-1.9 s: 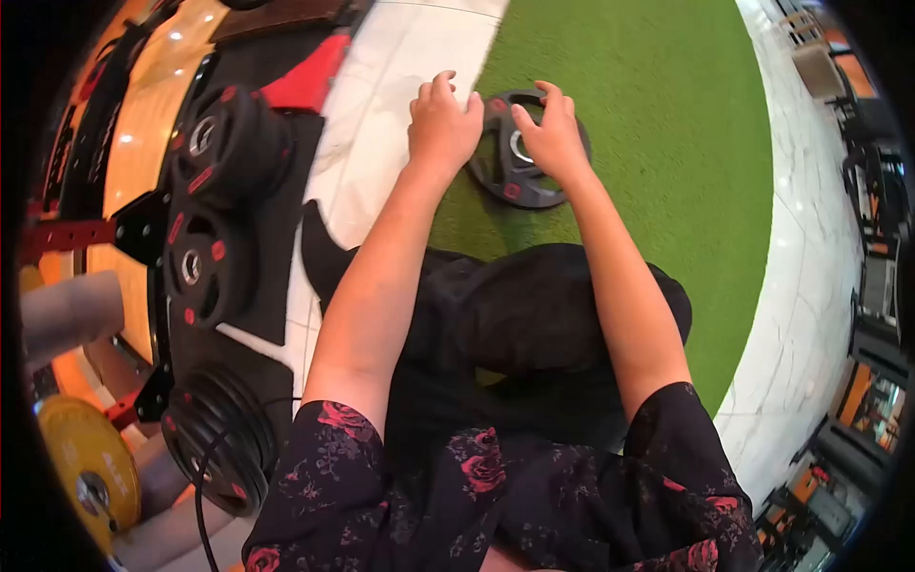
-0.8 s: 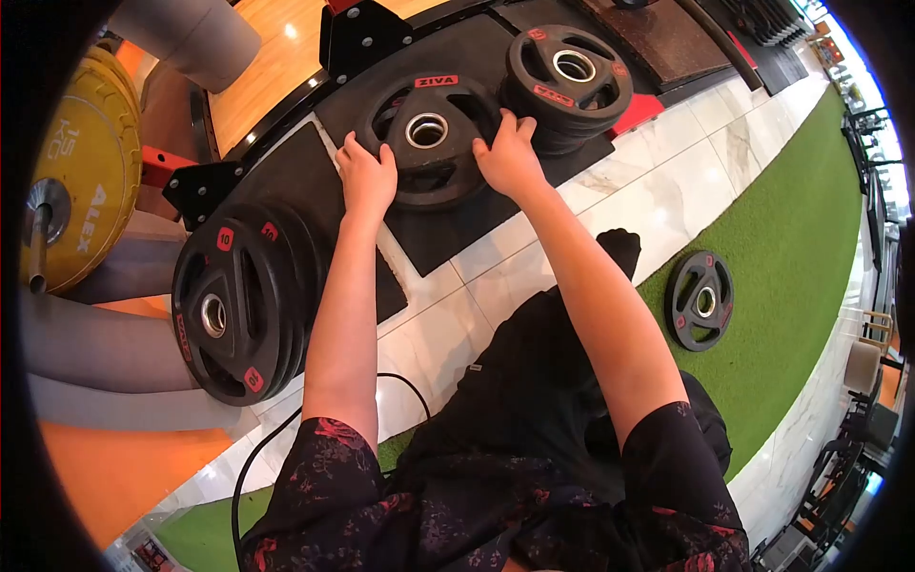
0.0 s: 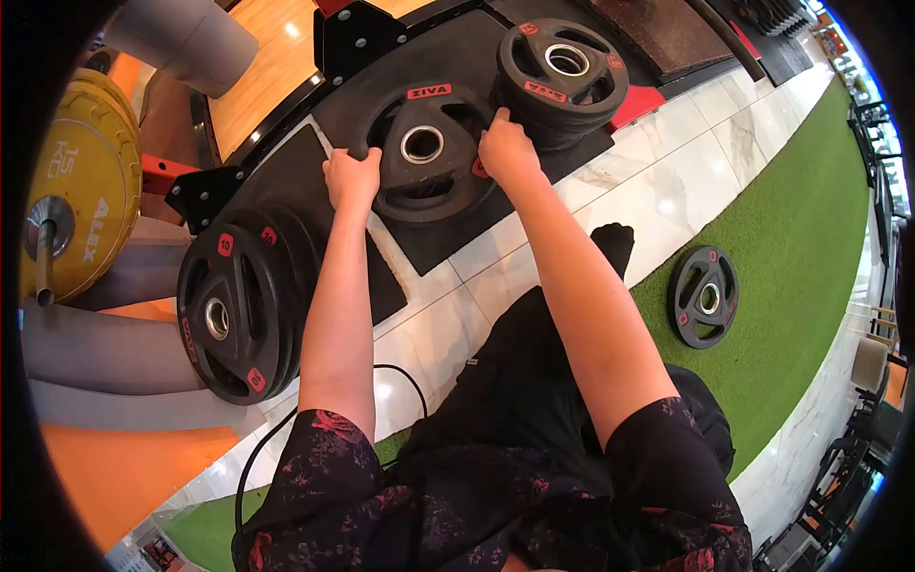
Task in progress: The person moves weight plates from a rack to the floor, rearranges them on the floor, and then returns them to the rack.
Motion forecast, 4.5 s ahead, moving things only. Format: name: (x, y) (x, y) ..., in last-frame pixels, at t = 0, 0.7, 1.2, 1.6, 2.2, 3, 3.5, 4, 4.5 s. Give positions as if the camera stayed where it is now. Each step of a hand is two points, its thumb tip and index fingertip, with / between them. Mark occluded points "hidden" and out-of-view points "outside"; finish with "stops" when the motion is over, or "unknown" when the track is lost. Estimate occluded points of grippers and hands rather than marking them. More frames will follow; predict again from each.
black 5 kg tri-grip weight plate: (422, 149) (436, 206) (612, 189) (752, 360) (721, 378) stops
left hand: (374, 148)/(342, 152) (382, 199)/(363, 217) (557, 148)/(510, 147) (752, 333)/(732, 314) (729, 355)/(717, 341) (727, 358)/(714, 342) (726, 359)/(714, 346) (732, 354)/(727, 337) (726, 237)/(710, 212)
right hand: (488, 135)/(501, 123) (503, 191)/(525, 188) (691, 216)/(696, 224) (769, 381)/(767, 386) (725, 404)/(727, 402) (730, 409)/(727, 406) (726, 406)/(726, 405) (736, 390)/(745, 391) (751, 335)/(757, 333)

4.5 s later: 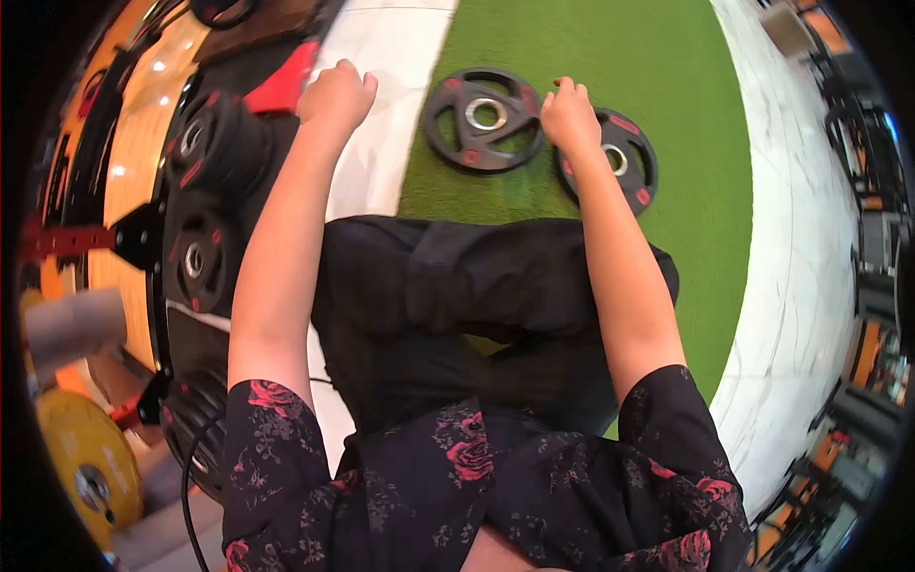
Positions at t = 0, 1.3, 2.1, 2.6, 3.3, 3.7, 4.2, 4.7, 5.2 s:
black 5 kg tri-grip weight plate: (199, 259) (204, 261) (220, 275) (240, 286) (253, 135) (502, 69) (525, 37) (508, 33) (509, 31)
left hand: (370, 75)/(345, 79) (189, 283)/(181, 288) (203, 302)/(196, 308) (213, 315)/(232, 321) (187, 165)/(210, 171) (430, 45)/(431, 68) (483, 8)/(458, 24) (467, 29)/(448, 23) (404, 24)/(393, 32)
right hand: (547, 95)/(560, 87) (202, 227)/(218, 208) (221, 243)/(240, 221) (237, 252)/(259, 233) (289, 83)/(331, 86) (552, 63)/(557, 80) (563, 40)/(567, 60) (544, 29)/(565, 38) (537, 35)/(550, 57)

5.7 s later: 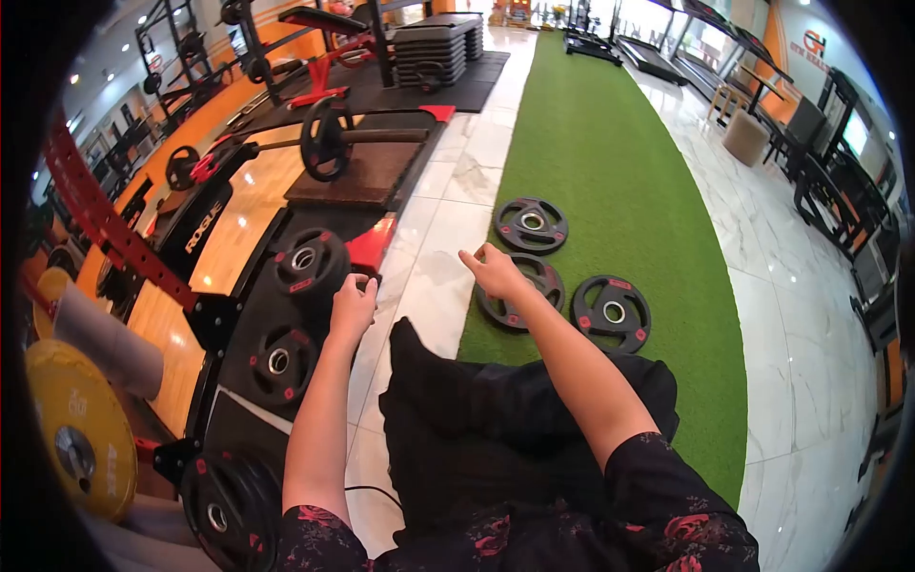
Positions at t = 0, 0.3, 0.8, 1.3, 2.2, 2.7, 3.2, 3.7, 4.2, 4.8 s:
black 5 kg tri-grip weight plate: (282, 363) (282, 363) (281, 362) (285, 366) (302, 381) (300, 382) (302, 393) (442, 275) (600, 234) (608, 244)
left hand: (374, 281)/(367, 283) (299, 326)/(294, 326) (270, 379)/(249, 375) (269, 388)/(249, 387) (266, 394)/(281, 405) (264, 392)/(276, 407) (260, 407)/(281, 420) (376, 268)/(390, 281) (572, 232)/(557, 237) (584, 238)/(570, 235)
right hand: (460, 254)/(479, 265) (372, 287)/(396, 291) (303, 354)/(315, 334) (307, 360)/(321, 341) (316, 351)/(333, 352) (308, 339)/(321, 342) (324, 349)/(338, 360) (498, 244)/(492, 266) (618, 225)/(624, 241) (625, 240)/(639, 252)

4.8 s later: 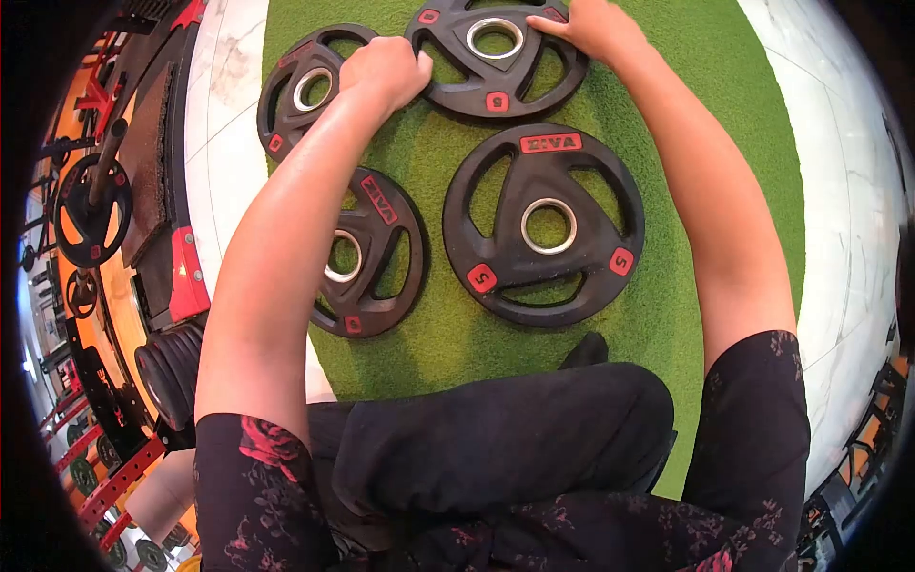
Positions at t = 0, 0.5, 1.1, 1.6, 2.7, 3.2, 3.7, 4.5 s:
left hand: (425, 59)/(398, 65) (243, 239)/(251, 253) (208, 393)/(216, 387) (226, 321)/(227, 315) (236, 319)/(230, 306) (237, 314)/(228, 302) (238, 313)/(232, 301) (163, 422)/(159, 414)
right hand: (535, 19)/(583, 33) (382, 163)/(439, 139) (255, 357)/(286, 314) (259, 292)/(280, 257) (272, 292)/(289, 253) (268, 298)/(286, 261) (265, 302)/(279, 261) (210, 442)/(202, 417)

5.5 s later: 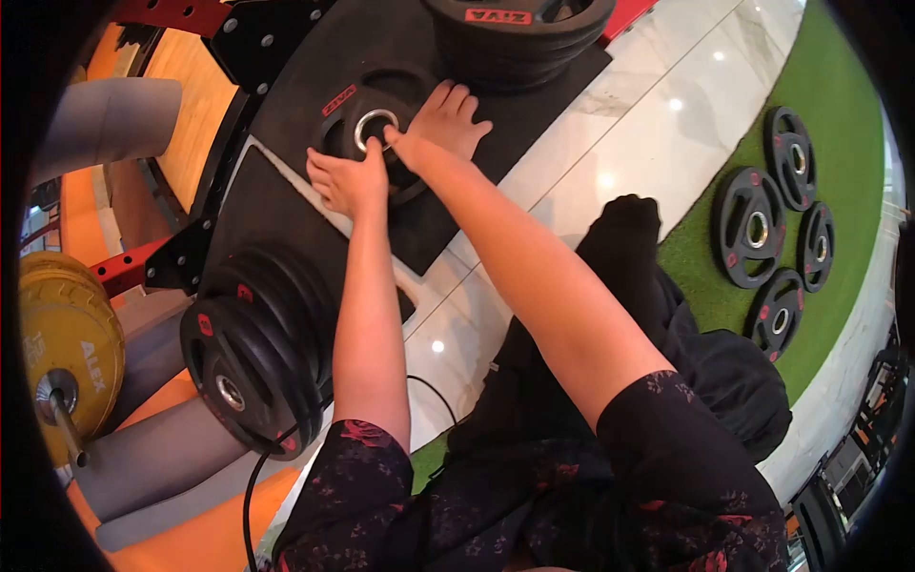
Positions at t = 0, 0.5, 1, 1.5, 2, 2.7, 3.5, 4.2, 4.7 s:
black 5 kg tri-grip weight plate: (377, 134) (398, 174) (414, 199) (424, 219) (474, 201) (816, 349) (809, 336) stops
left hand: (373, 137)/(307, 151) (397, 181)/(325, 191) (387, 201)/(334, 223) (357, 232)/(375, 255) (324, 214)/(360, 240) (813, 306)/(794, 292) (814, 315)/(811, 300) (829, 268)/(820, 252) (704, 28)/(668, 13)
right hand: (392, 132)/(457, 80) (416, 172)/(476, 124) (432, 199)/(503, 160) (472, 175)/(501, 188) (601, 177)/(615, 185) (836, 385)/(814, 383) (812, 357)/(799, 364) (830, 336)/(825, 339) (793, 177)/(794, 176)

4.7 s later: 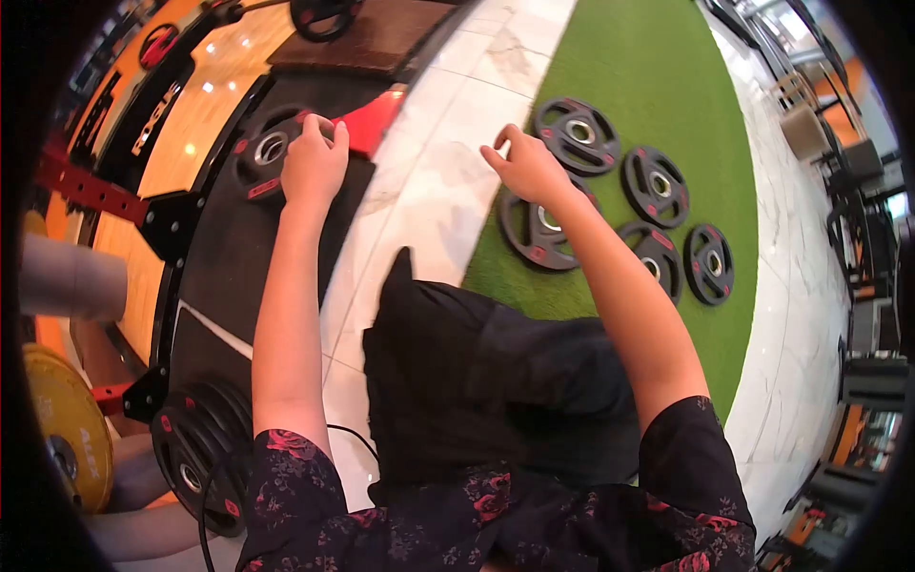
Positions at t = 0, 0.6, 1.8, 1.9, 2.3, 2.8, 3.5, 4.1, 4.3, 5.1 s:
small black 2.5 kg weight plate: (272, 149) (278, 149) (565, 203) (562, 208) stops
small black 2.5 kg weight plate: hidden hidden (282, 154) (282, 154) (282, 154) (282, 154) (281, 155) (289, 169) (309, 188) (706, 280)
left hand: (342, 125)/(328, 131) (250, 174)/(232, 176) (528, 197)/(516, 188) (526, 203)/(515, 193) (523, 203)/(512, 191) (494, 115)/(475, 104) (273, 158)/(236, 163) (285, 176)/(245, 181) (302, 190)/(258, 187) (704, 278)/(691, 234)
right hand: (484, 153)/(504, 149) (303, 145)/(333, 126) (591, 224)/(609, 223) (587, 231)/(604, 230) (584, 228)/(606, 224) (521, 200)/(537, 185) (291, 154)/(325, 118) (296, 165)/(337, 125) (315, 190)/(360, 149) (714, 286)/(737, 294)

